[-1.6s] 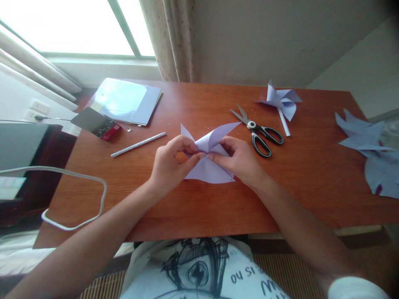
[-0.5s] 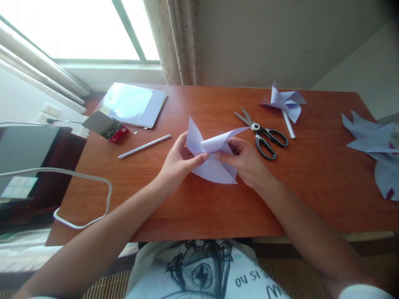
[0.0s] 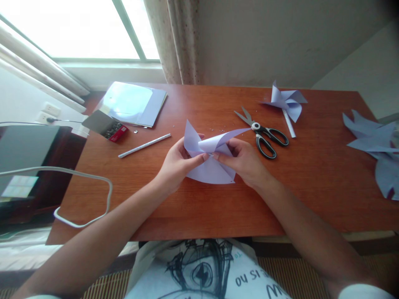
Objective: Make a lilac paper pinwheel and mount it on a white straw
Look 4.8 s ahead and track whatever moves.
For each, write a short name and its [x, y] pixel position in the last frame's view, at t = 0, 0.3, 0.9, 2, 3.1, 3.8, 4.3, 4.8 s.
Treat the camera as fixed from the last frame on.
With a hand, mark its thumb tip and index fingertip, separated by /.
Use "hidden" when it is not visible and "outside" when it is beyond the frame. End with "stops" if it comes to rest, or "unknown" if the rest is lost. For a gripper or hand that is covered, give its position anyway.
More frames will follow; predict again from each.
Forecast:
lilac paper pinwheel: [210, 154] [208, 152] [196, 147] [196, 149] [202, 153] [203, 150] [204, 150] [205, 153]
left hand: [211, 159]/[204, 139] [208, 154]/[201, 137] [197, 147]/[193, 137] [198, 149]/[193, 137] [208, 154]/[201, 142] [208, 152]/[201, 142] [206, 152]/[200, 141] [211, 159]/[204, 143]
right hand: [210, 157]/[211, 149] [213, 153]/[211, 147] [220, 159]/[206, 158] [212, 163]/[210, 166] [213, 158]/[214, 161] [213, 155]/[214, 157] [213, 149]/[216, 144] [211, 156]/[211, 157]

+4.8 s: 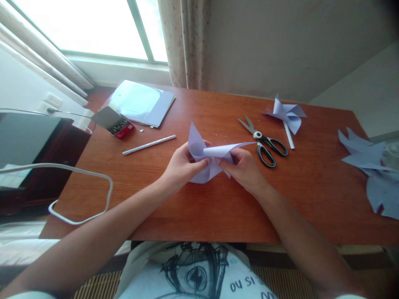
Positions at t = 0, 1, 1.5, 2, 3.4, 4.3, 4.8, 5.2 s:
lilac paper pinwheel: [209, 156] [208, 155] [147, 104] [136, 100] [186, 135] stops
white straw: [149, 145] [149, 145] [149, 145] hidden [200, 159] [197, 159] stops
left hand: [215, 163]/[209, 147] [212, 159]/[206, 146] [155, 109]/[145, 106] [144, 110]/[132, 104] [188, 139]/[183, 130] stops
right hand: [215, 160]/[215, 160] [218, 156]/[213, 156] [205, 160]/[199, 156] [156, 147]/[159, 144] [203, 149]/[199, 154] stops

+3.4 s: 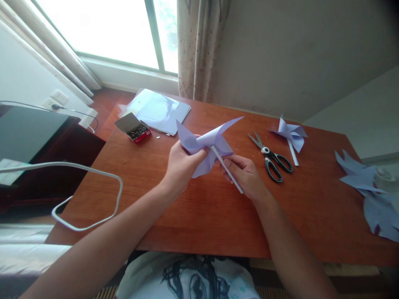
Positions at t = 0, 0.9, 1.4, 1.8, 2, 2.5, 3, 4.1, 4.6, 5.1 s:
white straw: [228, 169] [225, 169] [225, 170] [225, 170] [225, 169] [226, 170] [226, 169] [220, 168] [216, 160] [220, 157]

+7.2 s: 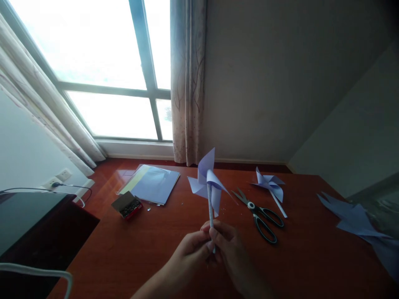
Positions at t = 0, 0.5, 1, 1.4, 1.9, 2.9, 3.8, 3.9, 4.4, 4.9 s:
lilac paper pinwheel: [208, 182] [215, 185] [211, 182] [185, 200] [182, 212] [202, 221] [202, 221] [200, 220] [198, 217] [203, 222]
white straw: [211, 218] [219, 225] [216, 225] [204, 217] [205, 221] [213, 233] [211, 232] [211, 232] [224, 219] [228, 233]
right hand: [210, 229]/[204, 234] [219, 244]/[210, 251] [217, 239]/[207, 246] [214, 229]/[208, 242] [217, 225]/[213, 231] [212, 232]/[209, 229] [212, 235]/[209, 233] [214, 235]/[210, 232] [226, 221]/[225, 221] [223, 227]/[220, 227]

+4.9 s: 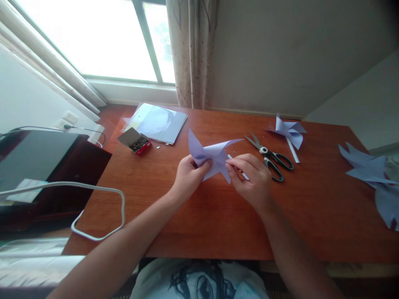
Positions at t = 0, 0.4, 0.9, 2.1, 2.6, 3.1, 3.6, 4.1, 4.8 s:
lilac paper pinwheel: [211, 158] [224, 168] [229, 173] [228, 176] [227, 174] [223, 168] [211, 156] [215, 159] [216, 160]
left hand: [213, 161]/[211, 165] [225, 172]/[223, 170] [230, 177]/[227, 177] [229, 180]/[228, 179] [228, 178]/[228, 174] [224, 171]/[224, 167] [214, 160]/[210, 159] [219, 165]/[215, 165] [223, 168]/[219, 169]
right hand: [233, 162]/[229, 162] [229, 166]/[227, 166] [227, 173]/[228, 179] [229, 177]/[226, 174] [225, 178]/[227, 174] unknown

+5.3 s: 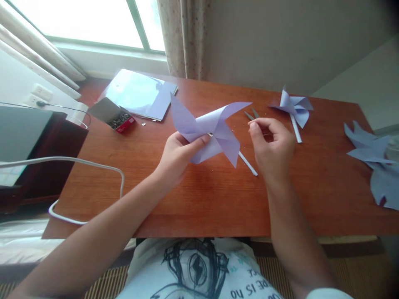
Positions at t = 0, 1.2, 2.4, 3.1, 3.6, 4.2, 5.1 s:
lilac paper pinwheel: [211, 133] [211, 134] [206, 131] [211, 135] [204, 130] stops
white straw: [247, 163] [247, 163] [247, 163] [242, 157] [240, 154] [244, 152] [235, 158]
left hand: [213, 138]/[209, 134] [208, 138]/[187, 121] [200, 128]/[206, 146] [208, 145]/[205, 152] [200, 135]/[197, 140] [197, 132]/[195, 137] [196, 133]/[193, 140]
right hand: [250, 126]/[245, 128] [223, 143]/[214, 141] [217, 146]/[209, 136] [220, 146]/[214, 144] [233, 147]/[235, 147] [239, 142]/[236, 139] [227, 155]/[232, 154]

